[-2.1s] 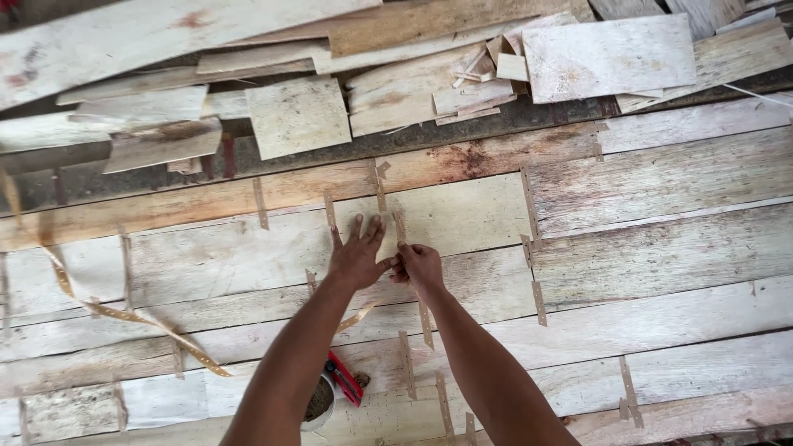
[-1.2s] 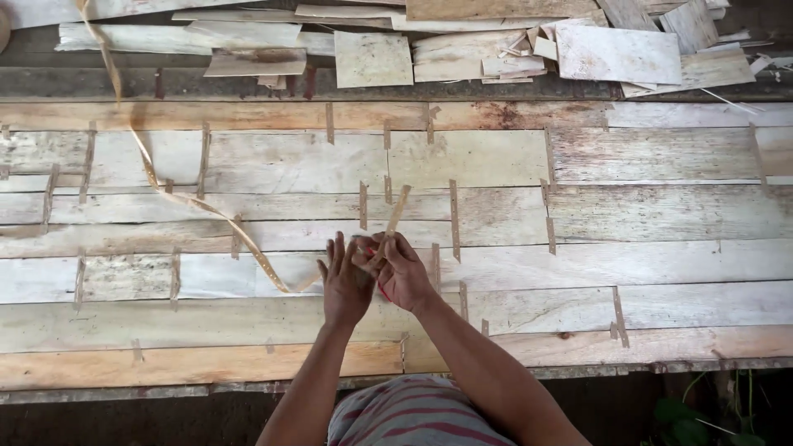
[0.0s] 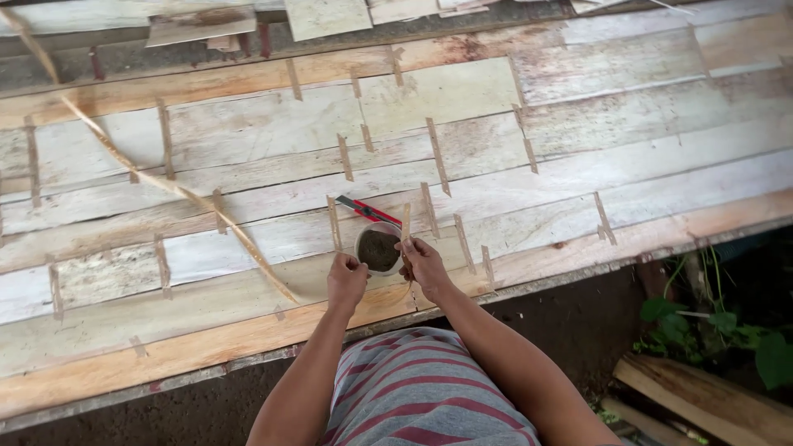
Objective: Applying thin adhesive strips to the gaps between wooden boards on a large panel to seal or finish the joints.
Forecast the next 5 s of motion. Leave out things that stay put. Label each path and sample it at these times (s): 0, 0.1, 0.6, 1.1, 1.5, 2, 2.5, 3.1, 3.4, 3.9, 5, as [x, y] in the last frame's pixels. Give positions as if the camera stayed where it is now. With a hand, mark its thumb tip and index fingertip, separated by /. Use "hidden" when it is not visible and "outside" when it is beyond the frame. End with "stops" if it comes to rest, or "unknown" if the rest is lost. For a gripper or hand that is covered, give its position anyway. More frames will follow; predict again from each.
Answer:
long brown paper tape strip: [211, 208] [214, 208] [266, 237] [288, 223] [275, 219] [315, 220] [448, 246] [541, 236] [604, 225] [624, 216] [659, 218]
red utility knife: [369, 211] [369, 211] [369, 211] [371, 219] [381, 220] [432, 219] [523, 215] [582, 203] [606, 182] [596, 166] [608, 153]
round plastic cup with dark sponge: [378, 249] [378, 249] [378, 249] [435, 243] [433, 243] [464, 237] [556, 236] [621, 223] [652, 196] [625, 168] [668, 141]
left hand: [362, 266]/[357, 266] [371, 271]/[368, 269] [422, 251]/[413, 252] [402, 227]/[386, 223] [399, 243]/[401, 242] [452, 240]/[442, 246] [544, 233]/[533, 241] [607, 222]/[596, 228] [634, 199]/[623, 205] [628, 174]/[622, 180] [741, 218]/[719, 198]
right hand: [405, 239]/[396, 247] [416, 242]/[406, 250] [465, 243]/[452, 249] [466, 239]/[459, 244] [463, 239]/[456, 243] [496, 232]/[486, 234] [609, 234]/[591, 237] [681, 228]/[666, 229] [719, 201]/[703, 203] [744, 194]/[732, 198] [755, 205]/[749, 205]

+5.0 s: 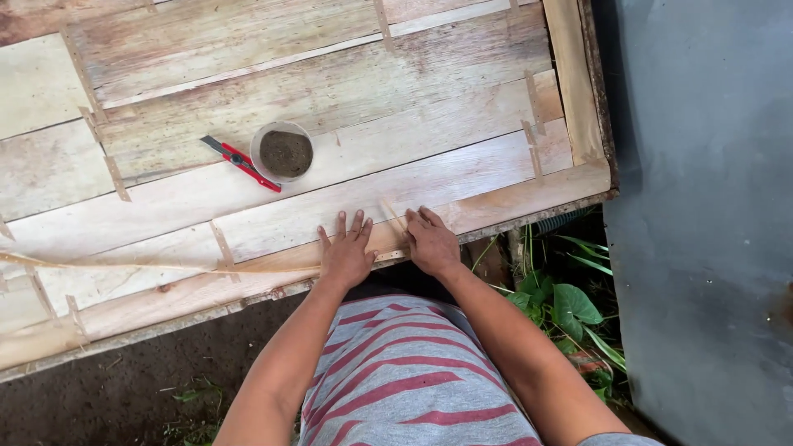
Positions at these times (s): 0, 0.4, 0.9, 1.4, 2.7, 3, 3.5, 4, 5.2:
long brown paper tape strip: [229, 271] [225, 272] [183, 279] [168, 281] [242, 277] [253, 275] [260, 274] [269, 274] [242, 274]
left hand: [377, 253]/[370, 223] [375, 244]/[371, 225] [276, 191]/[274, 176] [300, 199]/[294, 156] [369, 253]/[406, 224] [376, 253]/[411, 224] [385, 242]/[411, 225] [388, 245]/[411, 227] [380, 246]/[397, 216]
right hand: [404, 234]/[411, 229] [401, 226]/[409, 233] [310, 185]/[309, 196] [304, 175]/[305, 191] [412, 248]/[406, 259] [416, 248]/[410, 261] [424, 247]/[422, 259] [423, 254]/[419, 266] [440, 236]/[454, 248]

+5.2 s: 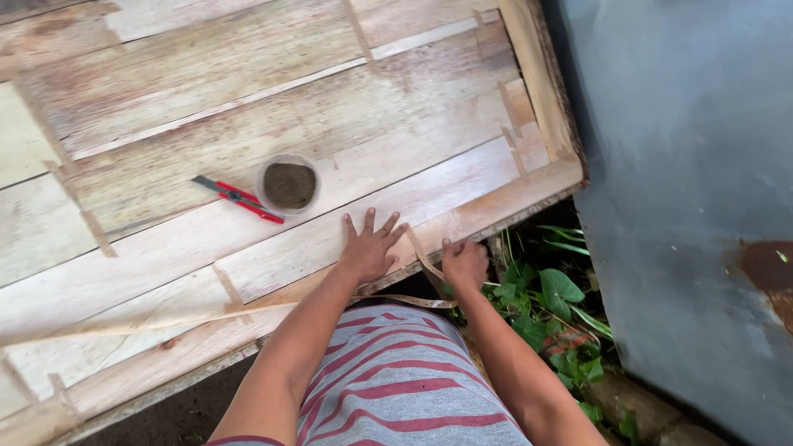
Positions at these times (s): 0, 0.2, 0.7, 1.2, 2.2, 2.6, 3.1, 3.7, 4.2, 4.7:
long brown paper tape strip: [254, 310] [153, 316] [153, 316] [153, 316] [301, 296] [311, 309] [304, 311] [255, 317] [218, 327] [176, 325]
red utility knife: [239, 199] [239, 199] [232, 190] [257, 231] [437, 238] [434, 234] [442, 223] [417, 217] [416, 210] [386, 231]
left hand: [394, 259]/[405, 228] [363, 243]/[361, 237] [309, 283]/[298, 262] [311, 278]/[310, 260] [432, 253]/[429, 259] [427, 255]/[427, 255] [420, 260]/[421, 260] [400, 271]/[402, 270] [364, 257]/[367, 258] [334, 231]/[335, 234]
right hand: [446, 241]/[459, 250] [379, 224]/[381, 220] [244, 230]/[234, 217] [274, 242]/[261, 233] [450, 249]/[440, 233] [452, 238]/[439, 228] [446, 239]/[454, 228] [413, 238]/[428, 229] [402, 230]/[423, 224] [359, 230]/[366, 222]

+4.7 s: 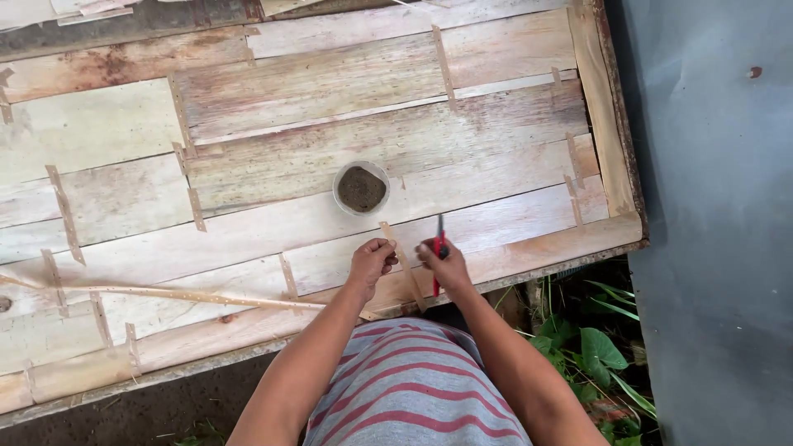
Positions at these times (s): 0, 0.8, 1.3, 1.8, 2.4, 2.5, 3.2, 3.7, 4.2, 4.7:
long brown paper tape strip: [248, 300] [249, 296] [258, 295] [287, 295] [330, 292] [334, 289] [323, 292] [323, 292] [325, 291] [319, 287]
red utility knife: [440, 254] [404, 207] [403, 206] [446, 222] [494, 236] [494, 233] [477, 235] [480, 234] [494, 231] [466, 197]
left hand: [394, 244]/[394, 248] [386, 216]/[372, 189] [395, 232]/[377, 194] [406, 232]/[377, 191] [453, 256]/[443, 216] [448, 257]/[441, 216] [454, 266]/[444, 217] [460, 276]/[459, 227] stops
right hand: [419, 247]/[424, 242] [387, 215]/[396, 214] [390, 213]/[400, 210] [424, 229]/[434, 229] [470, 233]/[483, 236] [471, 230]/[483, 233] [458, 237]/[468, 238] [462, 238]/[472, 238] [476, 235]/[488, 240] [449, 210]/[468, 209]

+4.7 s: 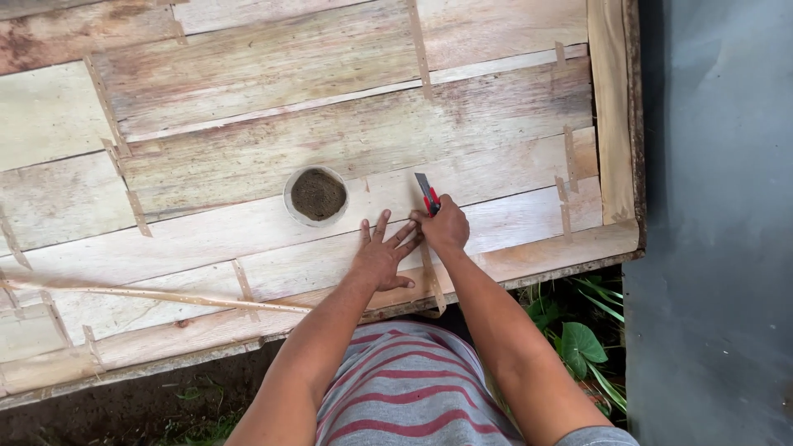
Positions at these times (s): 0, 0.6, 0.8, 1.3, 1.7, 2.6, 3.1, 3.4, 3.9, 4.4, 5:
red utility knife: [431, 202] [430, 205] [432, 211] [444, 226] [443, 227] [445, 248] [442, 263] [446, 275] [444, 218] [436, 208] [431, 212]
left hand: [413, 287]/[418, 239] [413, 284]/[417, 241] [411, 283]/[418, 241] [412, 281]/[421, 240] [411, 281]/[420, 240] [405, 274]/[415, 222] [402, 275]/[413, 221] [402, 275]/[413, 221] [402, 276]/[414, 221] [399, 273]/[412, 216] [400, 274]/[412, 213]
right hand: [411, 217]/[433, 214] [411, 224]/[433, 216] [416, 228]/[434, 217] [446, 232]/[445, 224] [442, 234]/[434, 216] [428, 262]/[444, 256] [423, 264]/[427, 260] [427, 277]/[430, 272] [422, 224]/[433, 224] stops

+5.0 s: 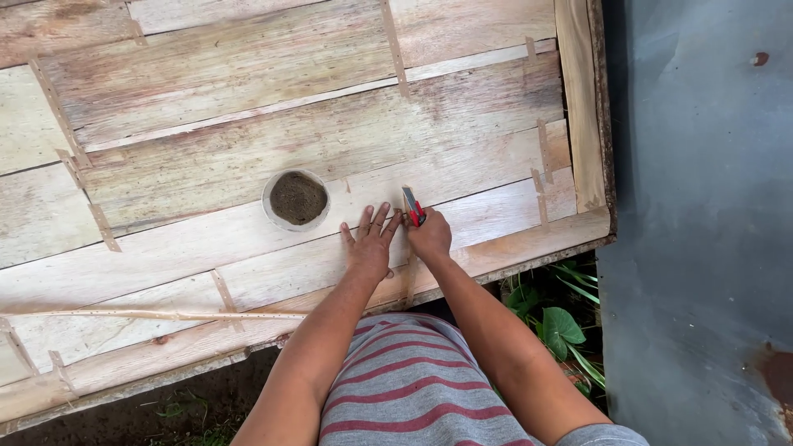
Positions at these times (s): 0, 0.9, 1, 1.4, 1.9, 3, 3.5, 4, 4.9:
long brown paper tape strip: [248, 316] [232, 329] [224, 330] [198, 333] [183, 337] [184, 344] [145, 326] [143, 309] [133, 302]
red utility knife: [415, 212] [398, 250] [387, 253] [364, 263] [355, 240] [378, 225] [330, 171] [318, 149] [320, 150]
round plastic cup with dark sponge: [296, 199] [296, 199] [296, 199] [296, 199] [296, 199] [296, 203] [307, 221] stops
left hand: [388, 275]/[397, 214] [374, 244]/[374, 242] [361, 244]/[362, 244] [308, 238]/[311, 237] [307, 245]/[290, 212] [318, 233]/[294, 193] [277, 201]/[278, 200] [250, 144]/[245, 103] [273, 133]/[284, 107]
right hand: [409, 225]/[416, 220] [372, 247]/[378, 245] [360, 250]/[365, 246] [334, 262]/[342, 257] [333, 239]/[339, 239] [358, 214]/[363, 214] [305, 158]/[315, 156] [292, 135]/[302, 136] [293, 145]/[302, 147]

